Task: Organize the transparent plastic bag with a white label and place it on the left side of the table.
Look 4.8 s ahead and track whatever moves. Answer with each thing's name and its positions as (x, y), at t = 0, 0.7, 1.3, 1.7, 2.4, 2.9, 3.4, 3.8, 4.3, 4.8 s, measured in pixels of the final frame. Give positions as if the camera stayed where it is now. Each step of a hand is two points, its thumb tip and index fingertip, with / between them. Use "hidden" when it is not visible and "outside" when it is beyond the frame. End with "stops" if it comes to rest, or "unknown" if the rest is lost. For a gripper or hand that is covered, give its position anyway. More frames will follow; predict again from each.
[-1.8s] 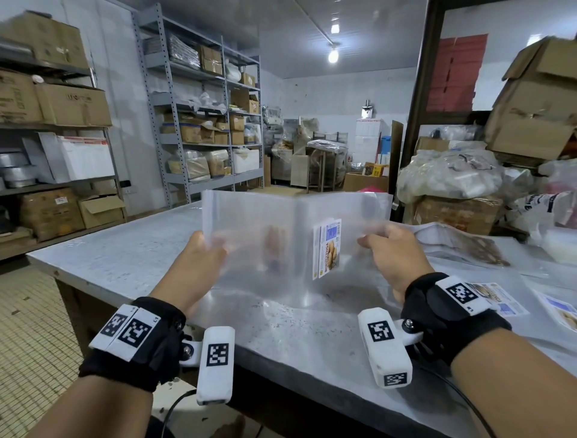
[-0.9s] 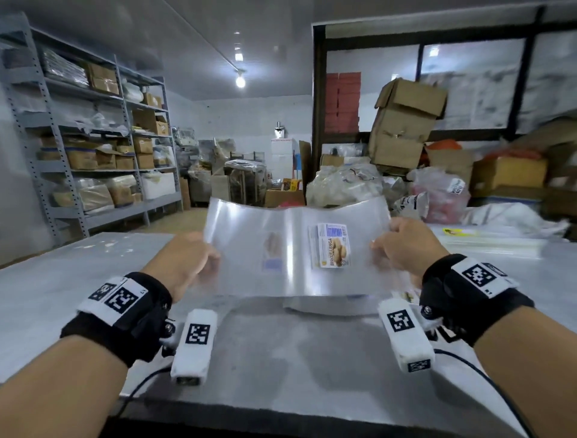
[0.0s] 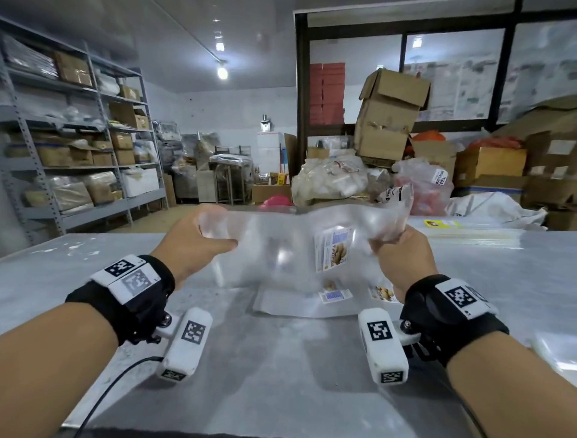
stack of transparent plastic bags with white labels: (302, 247) (336, 280) (335, 289) (328, 293) (321, 243) (319, 249) stops
left hand: (239, 240)/(229, 217) (284, 253)/(272, 256) (287, 284)/(272, 276) (276, 283)/(266, 243) (247, 228)/(244, 211) (256, 229)/(238, 220) (254, 227)/(219, 193) (248, 228)/(246, 193) (248, 232)/(244, 201) (252, 231)/(239, 193)
right hand: (374, 245)/(375, 237) (414, 265)/(417, 249) (389, 289)/(424, 288) (391, 287)/(411, 287) (383, 237)/(411, 216) (381, 239)/(395, 227) (385, 239)/(408, 217) (384, 237)/(410, 212) (389, 234)/(404, 185) (384, 233)/(391, 194)

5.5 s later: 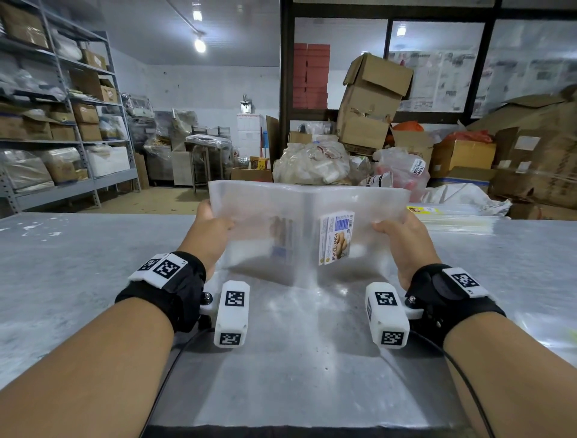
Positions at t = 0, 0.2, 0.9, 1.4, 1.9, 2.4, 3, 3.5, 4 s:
stack of transparent plastic bags with white labels: (307, 235) (308, 234) (310, 231) (306, 234) (306, 233) (298, 254) (294, 275) (291, 296) (293, 332)
left hand: (229, 221)/(228, 205) (229, 225)/(236, 212) (226, 226)/(237, 213) (230, 219)/(230, 209) (227, 221)/(232, 213) (204, 246)/(211, 242) (205, 266)/(199, 261) (187, 288)/(183, 276) (179, 318)/(171, 311)
right hand: (374, 224)/(373, 212) (369, 220)/(376, 219) (373, 225)/(381, 224) (370, 219)/(376, 210) (375, 226)/(372, 220) (375, 248)/(384, 252) (379, 273)/(383, 269) (392, 296)/(394, 295) (407, 323)/(415, 325)

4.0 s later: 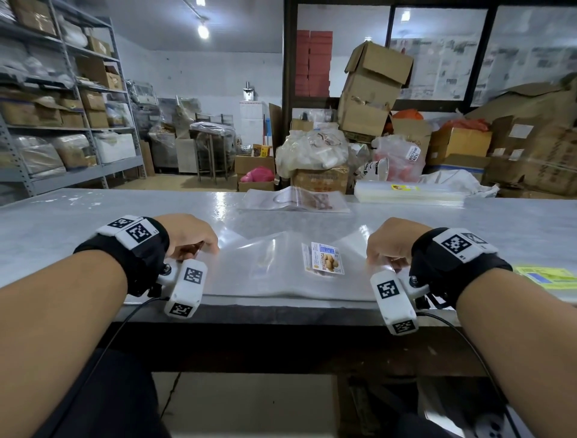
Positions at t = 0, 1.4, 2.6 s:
left hand: (208, 256)/(203, 249) (218, 250)/(206, 252) (200, 251)/(195, 256)

